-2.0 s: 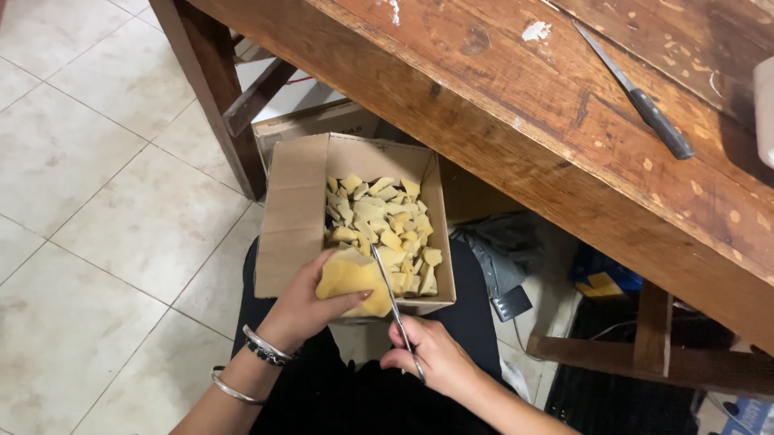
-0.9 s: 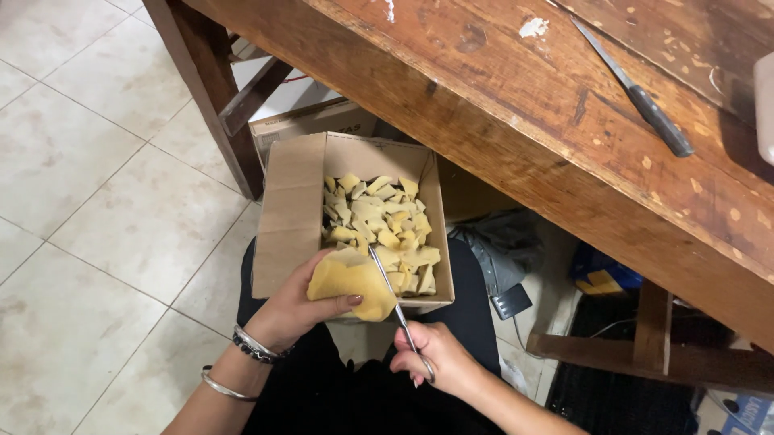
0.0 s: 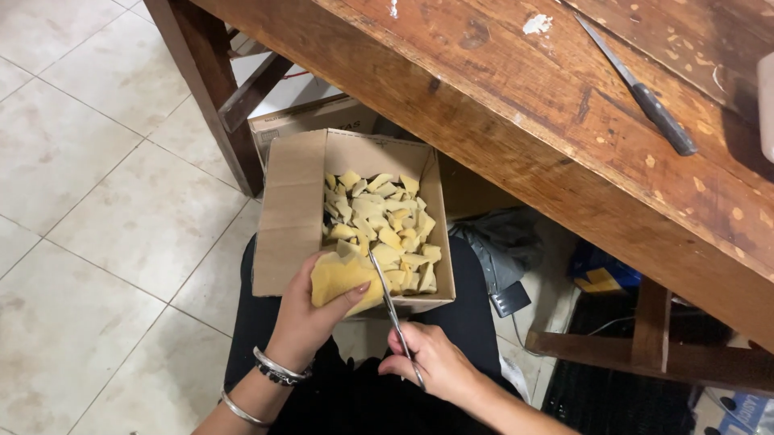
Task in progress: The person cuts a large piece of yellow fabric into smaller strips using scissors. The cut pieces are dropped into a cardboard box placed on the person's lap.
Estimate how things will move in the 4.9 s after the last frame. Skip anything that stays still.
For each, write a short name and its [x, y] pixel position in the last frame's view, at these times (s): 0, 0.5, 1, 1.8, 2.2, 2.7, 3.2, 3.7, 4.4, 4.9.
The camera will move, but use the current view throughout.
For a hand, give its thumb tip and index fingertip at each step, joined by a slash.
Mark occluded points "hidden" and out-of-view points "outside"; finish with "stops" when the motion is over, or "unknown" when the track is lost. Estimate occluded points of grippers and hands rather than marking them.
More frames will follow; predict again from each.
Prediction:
large yellow foam piece: [347, 282] [348, 287] [340, 270] [353, 288] [361, 296] [354, 290] [356, 294] [365, 299] stops
metal scissors: [393, 314] [392, 310] [398, 322] [391, 310] [392, 309] [404, 311] [415, 315] [399, 308] [411, 297] [401, 318]
left hand: [366, 290]/[346, 259] [367, 307]/[348, 267] [359, 284]/[330, 246] [375, 289]/[356, 265] [380, 301]/[366, 273] [372, 296]/[356, 243] [364, 291]/[360, 278] [378, 291]/[345, 298] [378, 285]/[335, 289] [365, 299]/[364, 264]
right hand: [378, 364]/[402, 354] [382, 365]/[398, 341] [384, 380]/[399, 339] [376, 358]/[398, 348] [390, 356]/[394, 341] [407, 364]/[403, 343] [397, 371]/[414, 328] [381, 358]/[401, 320] [412, 346]/[422, 348] [385, 377]/[411, 322]

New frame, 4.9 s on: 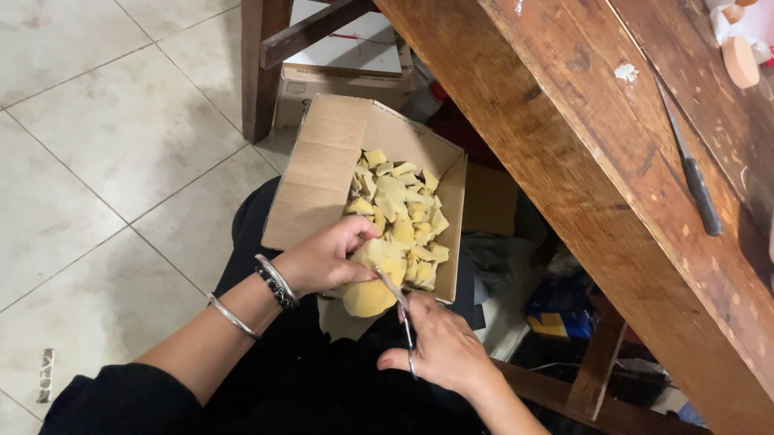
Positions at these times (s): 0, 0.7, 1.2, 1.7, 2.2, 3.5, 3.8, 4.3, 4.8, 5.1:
large yellow foam piece: [375, 277] [373, 282] [374, 281] [389, 270] [405, 258] [381, 259] [380, 260] [381, 262] [391, 253] [389, 255]
metal scissors: [403, 308] [400, 303] [402, 305] [467, 271] [474, 245] [410, 294] [409, 295] [409, 296] [434, 300] [425, 308]
left hand: [377, 279]/[383, 245] [384, 286]/[377, 260] [389, 281]/[375, 253] [394, 282]/[392, 239] [433, 331]/[439, 225] [392, 271]/[385, 227] [391, 270]/[383, 227] [388, 273]/[382, 232] [409, 287]/[395, 227] [400, 268]/[390, 227]
right hand: [377, 361]/[409, 314] [379, 348]/[391, 329] [386, 347]/[403, 350] [434, 306]/[424, 270] [430, 266]/[427, 274] [376, 340]/[412, 325] [383, 338]/[412, 334] [386, 339]/[408, 341] [420, 342]/[423, 335] [397, 358]/[423, 327]

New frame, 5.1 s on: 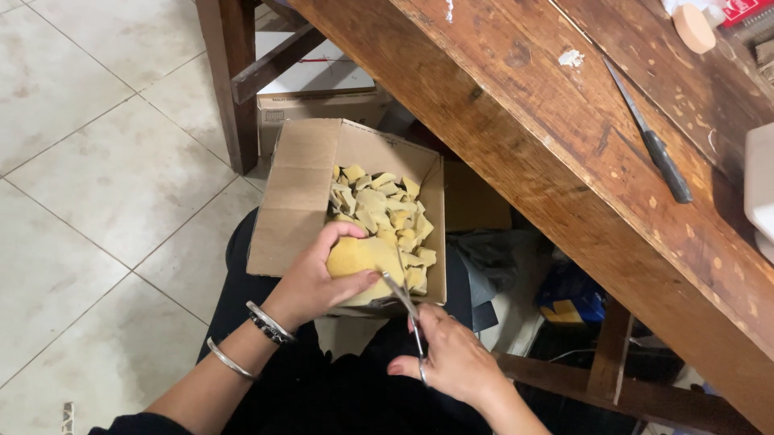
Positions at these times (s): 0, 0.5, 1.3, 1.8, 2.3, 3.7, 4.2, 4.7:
metal scissors: [412, 313] [395, 303] [403, 301] [403, 315] [393, 303] [401, 300] [397, 309] [396, 304]
left hand: [376, 277]/[363, 239] [375, 274]/[361, 243] [378, 276]/[363, 244] [371, 282]/[359, 240] [370, 276]/[360, 240] [373, 272]/[353, 233] [382, 298]/[357, 237] [381, 280]/[350, 235]
right hand: [389, 366]/[415, 332] [371, 349]/[404, 334] [392, 347]/[407, 350] [388, 365]/[400, 341] [376, 345]/[395, 345] [391, 345]/[401, 349] [377, 352]/[394, 333] [383, 345]/[395, 353]

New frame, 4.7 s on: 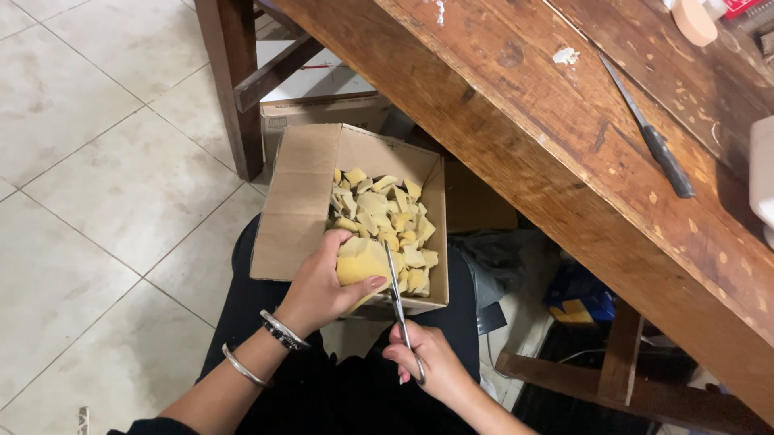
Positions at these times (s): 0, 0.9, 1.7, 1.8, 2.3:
large yellow foam piece: [364, 266] [365, 270] [353, 237] [345, 227] [460, 335]
metal scissors: [398, 306] [397, 301] [429, 281] [464, 297] [533, 318]
left hand: [381, 282]/[351, 238] [376, 281]/[369, 242] [371, 248]/[341, 210] [362, 233]/[327, 199] [449, 285]/[454, 290]
right hand: [386, 347]/[398, 355] [377, 344]/[395, 330] [429, 336]/[436, 339] [499, 342]/[441, 342] [476, 366]/[483, 322]

